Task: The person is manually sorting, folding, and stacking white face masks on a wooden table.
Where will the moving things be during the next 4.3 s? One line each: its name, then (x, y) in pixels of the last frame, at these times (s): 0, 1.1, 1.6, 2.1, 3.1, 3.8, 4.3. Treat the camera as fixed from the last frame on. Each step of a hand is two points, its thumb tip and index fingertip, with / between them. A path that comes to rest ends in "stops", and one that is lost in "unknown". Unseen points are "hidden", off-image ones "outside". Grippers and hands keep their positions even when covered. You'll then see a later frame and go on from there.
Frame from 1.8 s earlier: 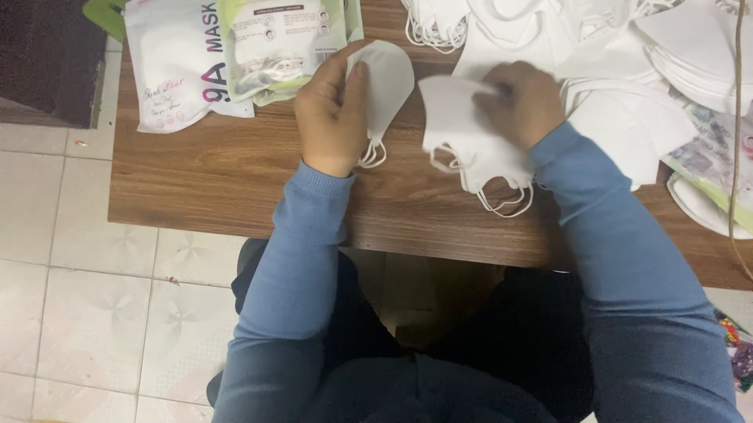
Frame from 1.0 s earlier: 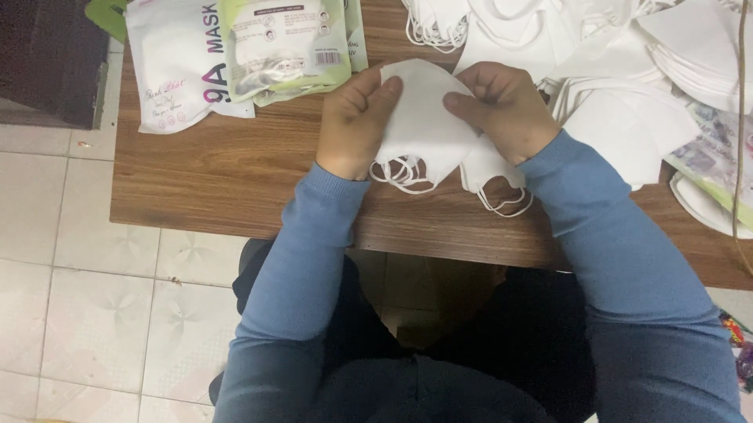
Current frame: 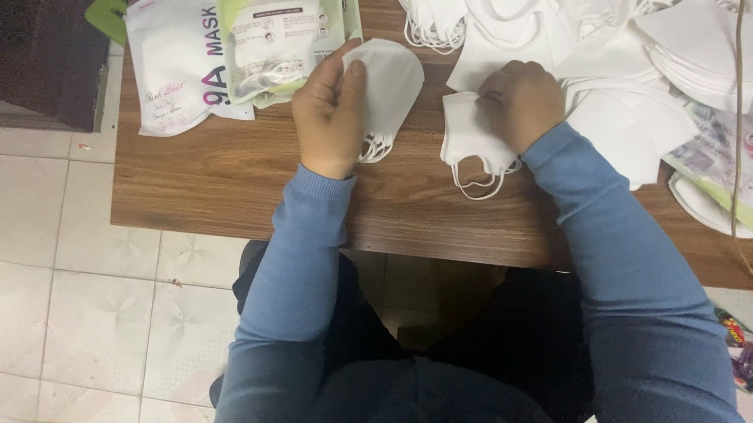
stack of folded white masks: (386, 89) (386, 92) (414, 120) (423, 125) (397, 107) (404, 105) (393, 97)
white face mask: (476, 132) (475, 134) (440, 132) (441, 135) hidden hidden hidden
white face mask: hidden hidden hidden hidden (477, 117) (420, 113) hidden
white face mask: hidden hidden hidden hidden hidden (484, 134) (474, 121)
left hand: (355, 69)/(356, 42) (361, 71)/(363, 44) (399, 90)/(409, 74) (412, 104)/(415, 73) (367, 103)/(390, 86) (387, 83)/(389, 77) (373, 76)/(371, 69)
right hand: (486, 99)/(485, 95) (486, 109)/(491, 99) (456, 107)/(456, 95) (447, 107)/(450, 93) (500, 88)/(498, 78) (475, 99)/(474, 86) (485, 115)/(492, 92)

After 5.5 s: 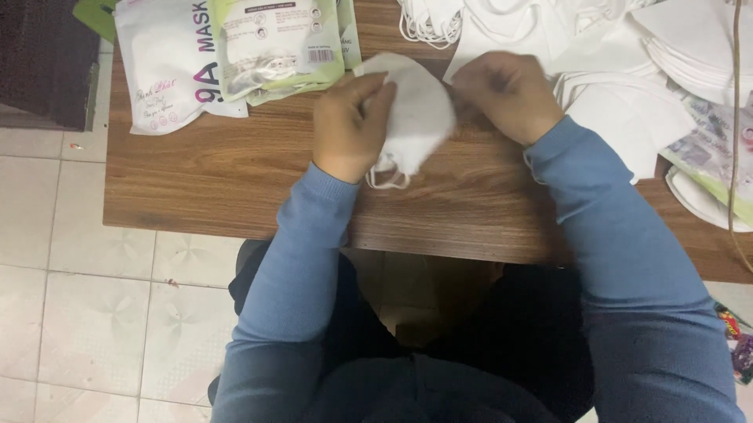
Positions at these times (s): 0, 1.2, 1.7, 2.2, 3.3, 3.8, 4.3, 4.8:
stack of folded white masks: (406, 108) (378, 82) (382, 82) (395, 90) (385, 84) (366, 67) (362, 69) (415, 118)
white face mask: hidden (478, 54) (482, 41) (458, 106) (397, 83) hidden hidden hidden
white face mask: (478, 49) (478, 49) (478, 49) (478, 49) hidden (474, 95) (486, 97) (459, 142)
left hand: (388, 90)/(388, 78) (360, 71)/(359, 60) (368, 74)/(366, 59) (379, 77)/(379, 65) (360, 69)/(361, 64) (335, 51)/(335, 38) (339, 55)/(336, 40) (407, 96)/(412, 84)
right hand: (464, 88)/(461, 83) (503, 53)/(486, 52) (477, 57)/(479, 35) (490, 75)/(482, 51) (435, 137)/(436, 46) (470, 138)/(462, 99) (495, 72)/(502, 43) (463, 112)/(459, 108)

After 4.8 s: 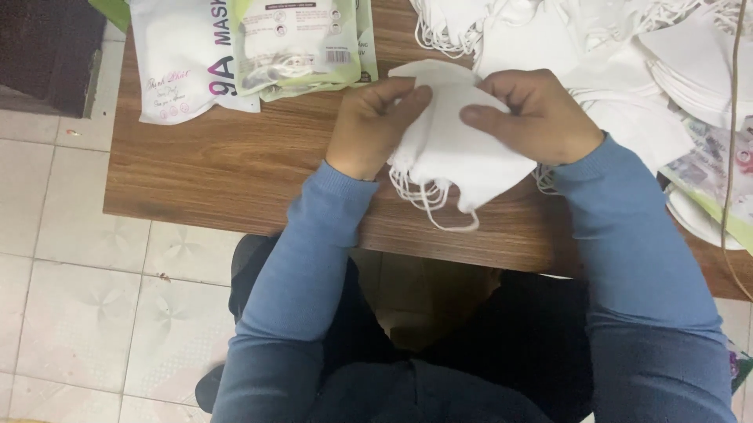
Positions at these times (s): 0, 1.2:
white face mask: (468, 143) (445, 105)
left hand: (420, 95)/(424, 84) (410, 80)/(411, 68)
right hand: (473, 114)/(469, 110) (612, 138)/(631, 99)

